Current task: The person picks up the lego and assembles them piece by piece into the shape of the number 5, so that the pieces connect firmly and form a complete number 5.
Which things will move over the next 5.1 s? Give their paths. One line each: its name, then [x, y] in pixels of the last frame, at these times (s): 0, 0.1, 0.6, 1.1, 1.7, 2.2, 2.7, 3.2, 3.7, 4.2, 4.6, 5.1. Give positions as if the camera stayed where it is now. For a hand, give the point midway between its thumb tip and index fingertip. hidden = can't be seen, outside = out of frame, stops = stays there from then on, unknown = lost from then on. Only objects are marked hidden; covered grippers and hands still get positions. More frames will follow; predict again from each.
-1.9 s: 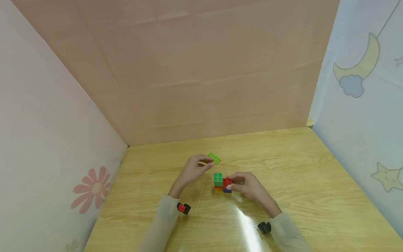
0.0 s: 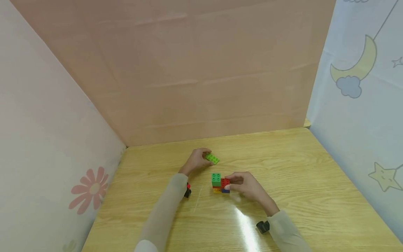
lime green flat lego plate: [212, 159] [212, 159] [214, 158] [213, 158] [212, 156] [211, 156] [213, 159] [217, 166] [219, 172] [220, 176] stops
left hand: [216, 159] [216, 158] [216, 159] [216, 160] [215, 158] [213, 159] [215, 161] [219, 168] [219, 174] [221, 179] [222, 180] [223, 181]

